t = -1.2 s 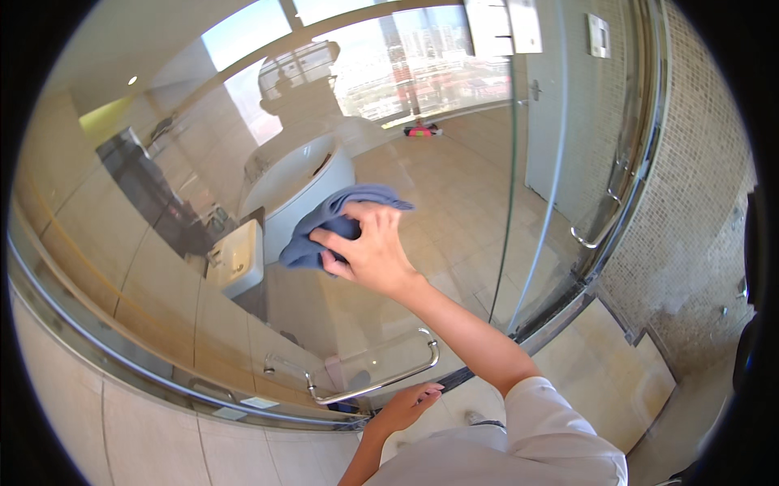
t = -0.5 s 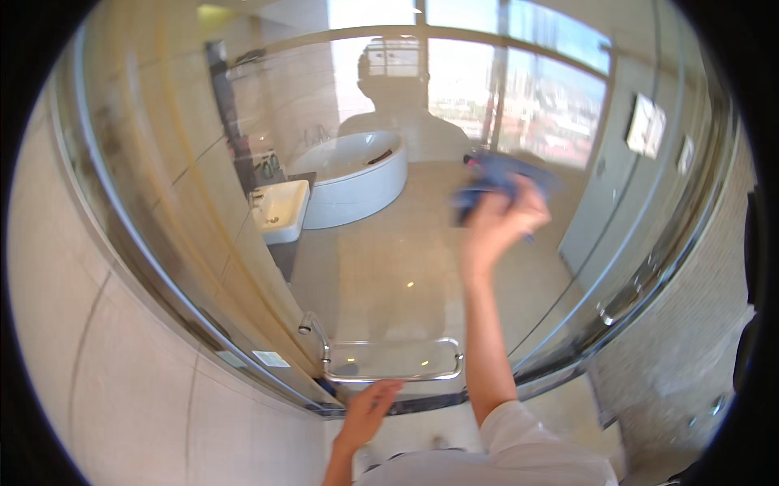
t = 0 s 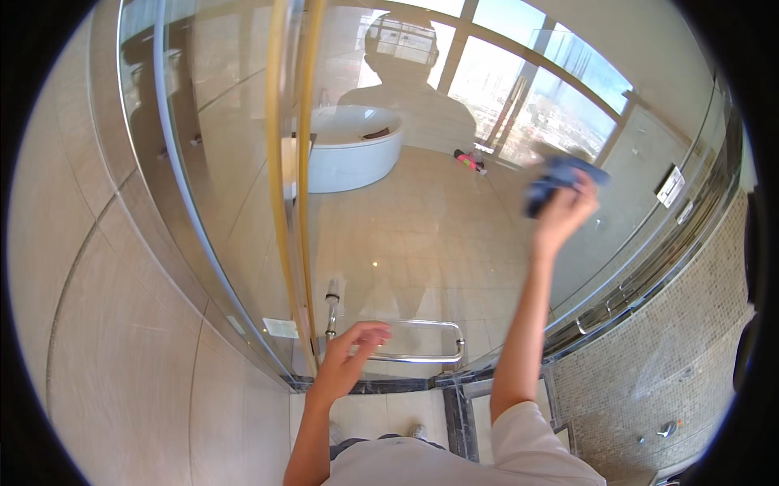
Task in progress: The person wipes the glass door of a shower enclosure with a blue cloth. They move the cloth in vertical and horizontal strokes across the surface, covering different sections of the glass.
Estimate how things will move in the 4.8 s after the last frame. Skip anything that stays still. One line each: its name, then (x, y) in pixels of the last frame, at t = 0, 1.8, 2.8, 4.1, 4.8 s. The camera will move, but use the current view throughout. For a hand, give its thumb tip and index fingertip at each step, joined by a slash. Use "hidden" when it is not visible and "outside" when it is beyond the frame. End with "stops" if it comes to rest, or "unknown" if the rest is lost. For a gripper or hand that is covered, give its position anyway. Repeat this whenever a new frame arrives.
blue cloth: (560, 180) (613, 218) (620, 234) (582, 222) (549, 247)
glass shower door with chrome handle: (426, 207) (469, 179) (509, 190) (511, 210) (508, 209)
left hand: (364, 333)/(373, 329) (408, 322)/(408, 319) (498, 336)/(495, 332) (479, 357)/(477, 358) (485, 359)/(483, 357)
right hand: (551, 184)/(561, 173) (588, 212)/(598, 206) (617, 238)/(623, 232) (574, 238)/(586, 228) (544, 262)/(553, 247)

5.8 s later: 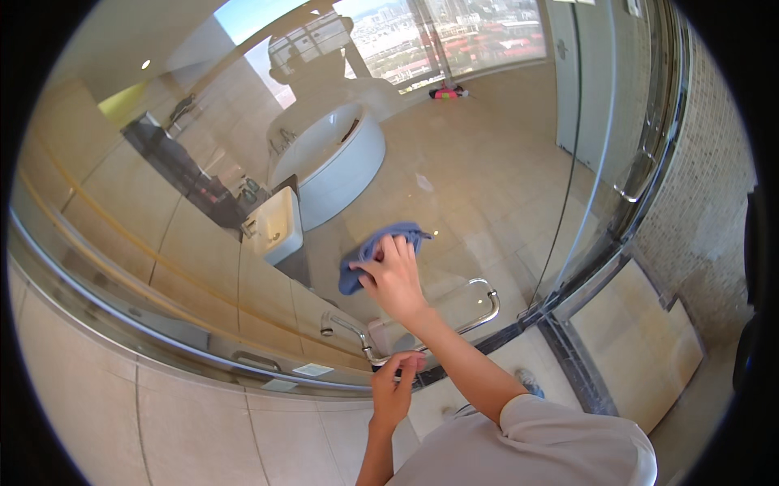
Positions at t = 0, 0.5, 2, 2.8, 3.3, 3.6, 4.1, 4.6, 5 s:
blue cloth: (380, 252) (542, 176) (359, 225) (573, 169) (557, 161) (400, 269) (363, 290) (372, 274) (522, 186)
glass shower door with chrome handle: (377, 200) (429, 172) (369, 206) (428, 168) (417, 182) (372, 205) (356, 219) (374, 212) (411, 183)
left hand: (414, 361)/(421, 359) (477, 321)/(483, 318) (409, 367)/(418, 367) (490, 355)/(491, 351) (488, 359)/(491, 356) (427, 369)/(435, 365) (383, 379)/(394, 376) (399, 369)/(408, 366) (465, 344)/(472, 342)
right hand: (370, 274)/(362, 258) (542, 185)/(546, 165) (369, 245)/(347, 226) (563, 183)/(565, 165) (549, 179)/(553, 155) (406, 283)/(389, 271) (373, 302)/(356, 288) (379, 288)/(367, 273) (514, 203)/(519, 188)

